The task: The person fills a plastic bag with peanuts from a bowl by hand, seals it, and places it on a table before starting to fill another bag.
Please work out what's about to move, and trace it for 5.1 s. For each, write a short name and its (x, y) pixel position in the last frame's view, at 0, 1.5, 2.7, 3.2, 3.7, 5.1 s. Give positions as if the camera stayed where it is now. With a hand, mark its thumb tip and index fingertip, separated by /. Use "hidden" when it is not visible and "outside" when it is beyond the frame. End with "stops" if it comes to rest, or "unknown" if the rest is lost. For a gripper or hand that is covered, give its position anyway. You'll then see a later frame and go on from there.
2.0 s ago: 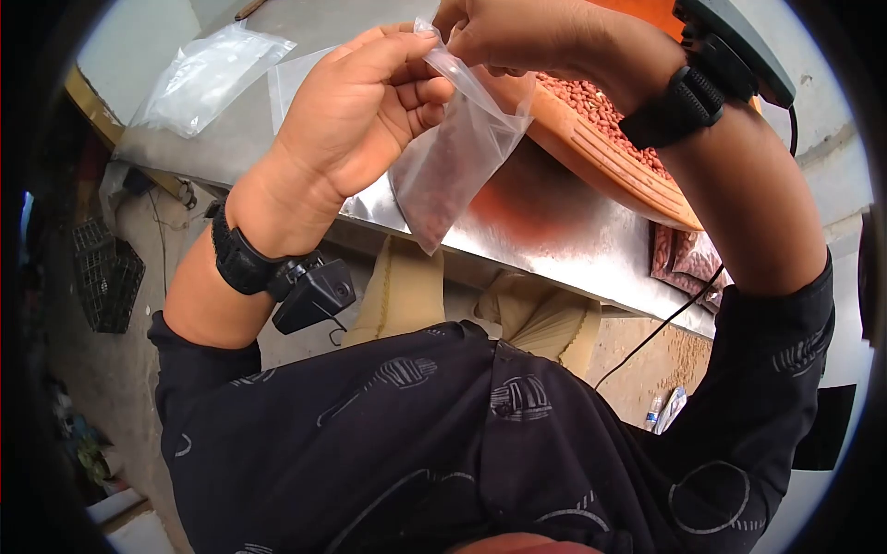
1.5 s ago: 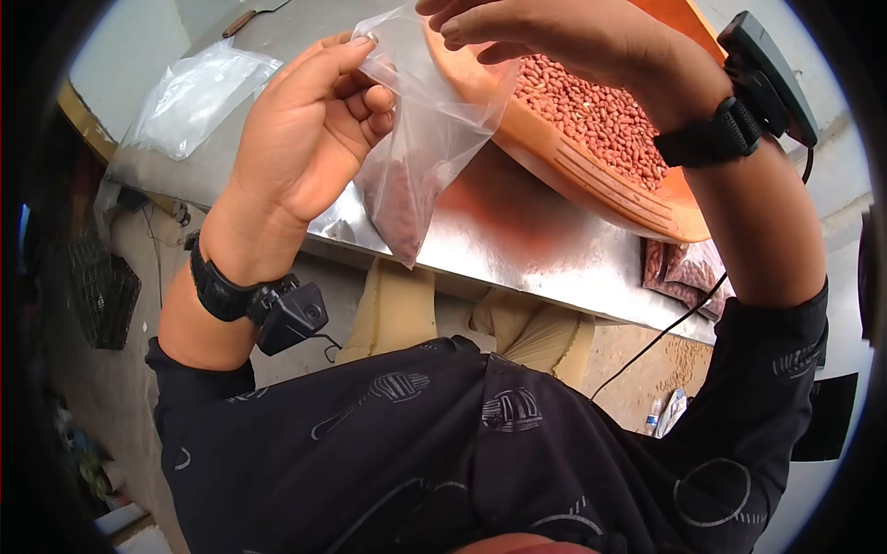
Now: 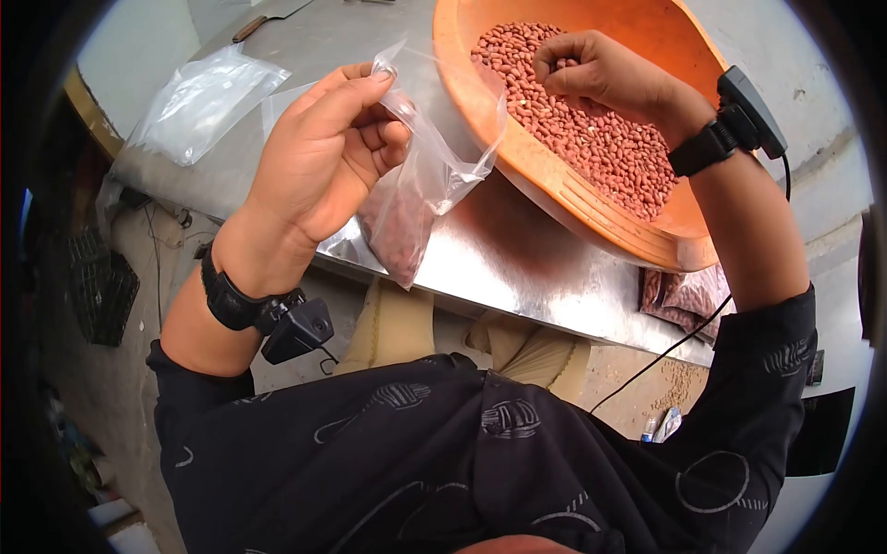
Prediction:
clear plastic bag with peanuts: (427, 173) (421, 140) (418, 193) (412, 194) (418, 163) (401, 195)
left hand: (373, 75)/(385, 77) (366, 77)/(386, 74) (376, 80)/(387, 82) (369, 85)/(383, 90) (357, 91)/(375, 92) (348, 91)/(365, 94)
right hand: (540, 86)/(550, 89) (491, 99)/(470, 63) (419, 92)/(422, 87) (415, 125)/(411, 105) (590, 166)/(585, 141) (400, 113)/(409, 108)

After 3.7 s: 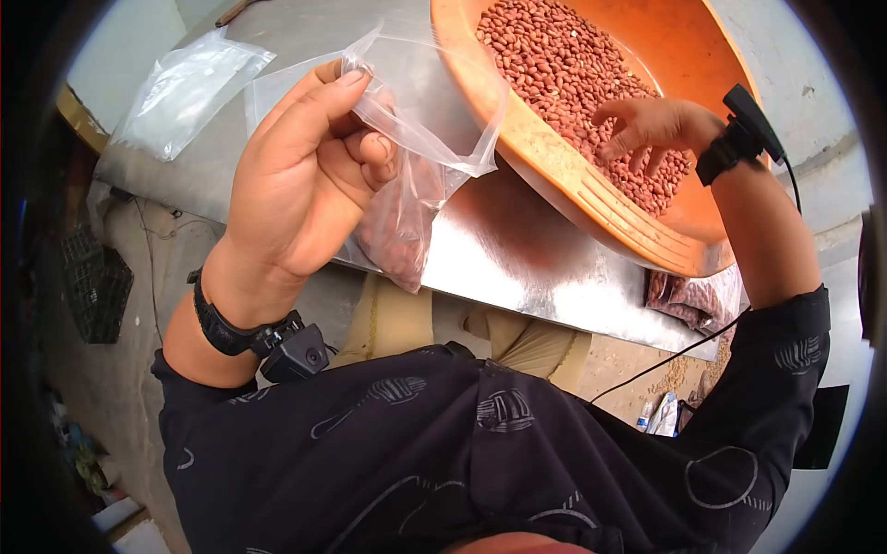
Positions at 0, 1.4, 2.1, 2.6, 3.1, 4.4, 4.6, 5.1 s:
clear plastic bag with peanuts: (416, 163) (396, 203) (409, 186) (422, 150) (419, 148) (413, 204) (400, 207) (406, 201)
left hand: (339, 77)/(361, 77) (327, 79)/(349, 81) (332, 83)/(350, 88) (345, 79)/(370, 79) (341, 79)/(368, 78) (365, 76)/(382, 80) (356, 76)/(373, 82) (334, 85)/(349, 93)
right hand: (603, 157)/(595, 127) (393, 101)/(404, 95) (587, 88)/(564, 65) (623, 131)/(601, 96) (596, 166)/(577, 143) (419, 93)/(423, 85) (396, 100)/(388, 80) (431, 80)/(419, 64)

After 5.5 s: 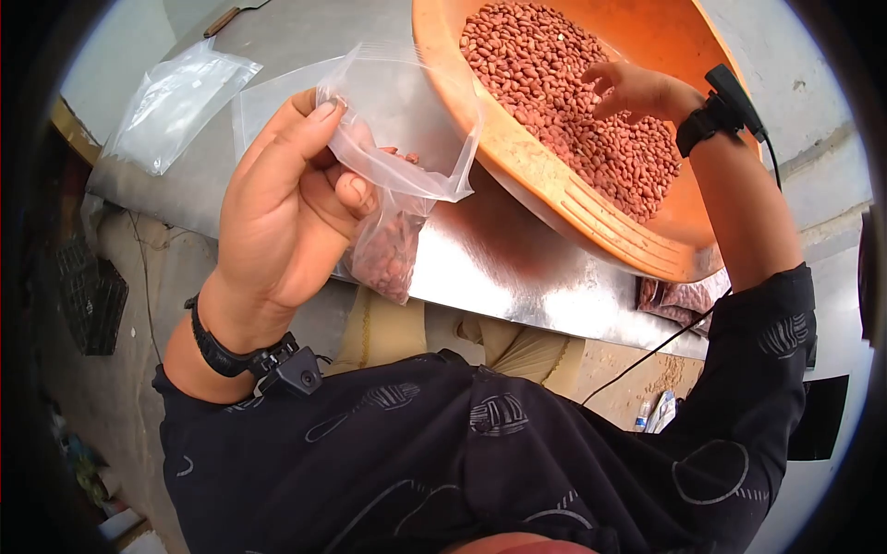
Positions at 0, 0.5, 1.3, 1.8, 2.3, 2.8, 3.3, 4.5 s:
clear plastic bag with peanuts: (402, 177) (406, 157) (399, 195) (377, 223) (377, 217) (394, 167) (399, 152) (386, 219)
left hand: (315, 107)/(344, 100) (319, 102)/(353, 92) (328, 95)/(341, 98) (309, 100)/(326, 96) (304, 107)/(322, 108) (310, 118)/(341, 95) (313, 110)/(345, 96) (323, 100)/(340, 102)
right hand: (597, 114)/(585, 79) (578, 165)/(560, 141) (544, 80)/(557, 68) (362, 104)/(378, 88) (414, 53)/(415, 55) (625, 169)/(611, 136) (536, 153)/(511, 106) (386, 107)/(383, 89)

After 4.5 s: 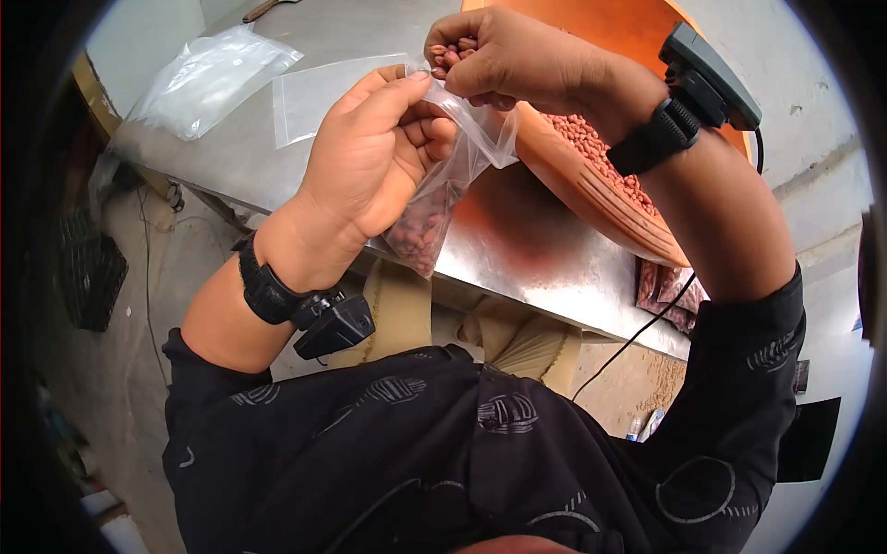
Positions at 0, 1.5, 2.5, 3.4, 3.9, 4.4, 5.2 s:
clear plastic bag with peanuts: (448, 173) (457, 129) (462, 153) (457, 149) (460, 134) (453, 134) (454, 156)
left hand: (414, 74)/(423, 79) (387, 95)/(416, 79) (414, 77)/(425, 73) (389, 85)/(406, 75) (388, 98)/(417, 79) (381, 96)/(404, 81) (400, 84)/(415, 80)
right hand: (448, 93)/(449, 78) (584, 187)/(560, 148) (474, 61)/(470, 58) (578, 98)/(566, 85) (637, 214)/(614, 183) (593, 195)/(580, 182) (529, 72)/(519, 66)

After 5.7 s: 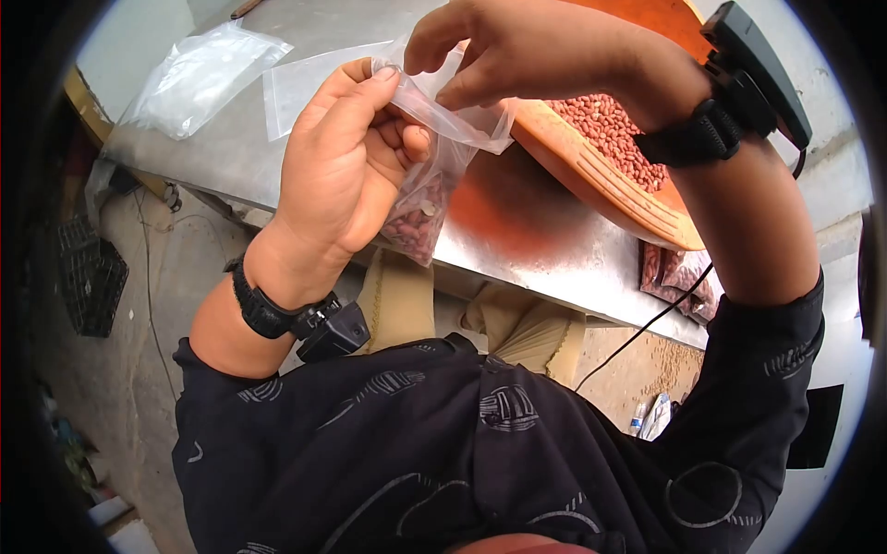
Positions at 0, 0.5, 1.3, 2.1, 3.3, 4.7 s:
clear plastic bag with peanuts: (438, 163) (452, 123) (450, 122) (456, 134) stops
left hand: (375, 71)/(392, 70) (372, 90)/(393, 71) (368, 92)/(393, 73) (393, 75)/(414, 65) (374, 92)/(399, 71) (380, 93)/(403, 75)
right hand: (452, 92)/(433, 60) (639, 172)/(622, 143) (580, 171)/(558, 137) (569, 65)/(573, 60) (610, 132)/(598, 112) (591, 130)/(599, 123)

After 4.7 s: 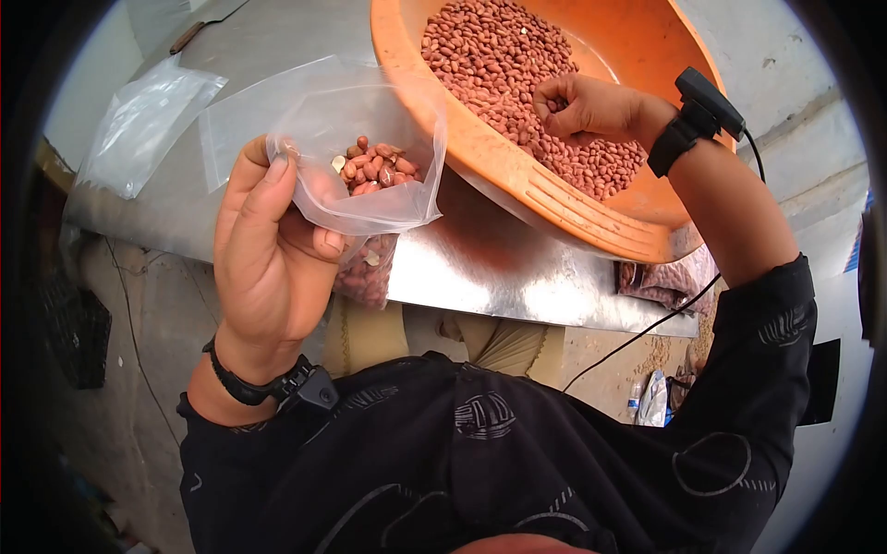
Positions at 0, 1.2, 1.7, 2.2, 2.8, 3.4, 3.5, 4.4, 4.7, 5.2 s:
clear plastic bag with peanuts: (364, 187) (361, 178) (365, 168) (358, 180) (350, 223) (348, 227) (353, 217) (362, 181) (360, 192) (363, 236)
left hand: (269, 165)/(290, 137) (258, 175)/(281, 144) (259, 162)/(285, 128) (266, 159)/(291, 130) (261, 147)/(287, 128) (254, 161)/(273, 138) (256, 163)/(277, 137) (262, 163)/(287, 130) (260, 154)/(285, 135) (265, 151)/(284, 137)
right hand: (546, 134)/(554, 125) (607, 150)/(592, 124) (558, 178)/(544, 157) (545, 149)/(552, 144) (347, 171)/(345, 156) (526, 73)/(521, 68) (577, 117)/(563, 94) (495, 131)/(494, 127) (520, 91)/(528, 97) (336, 155)/(336, 156)

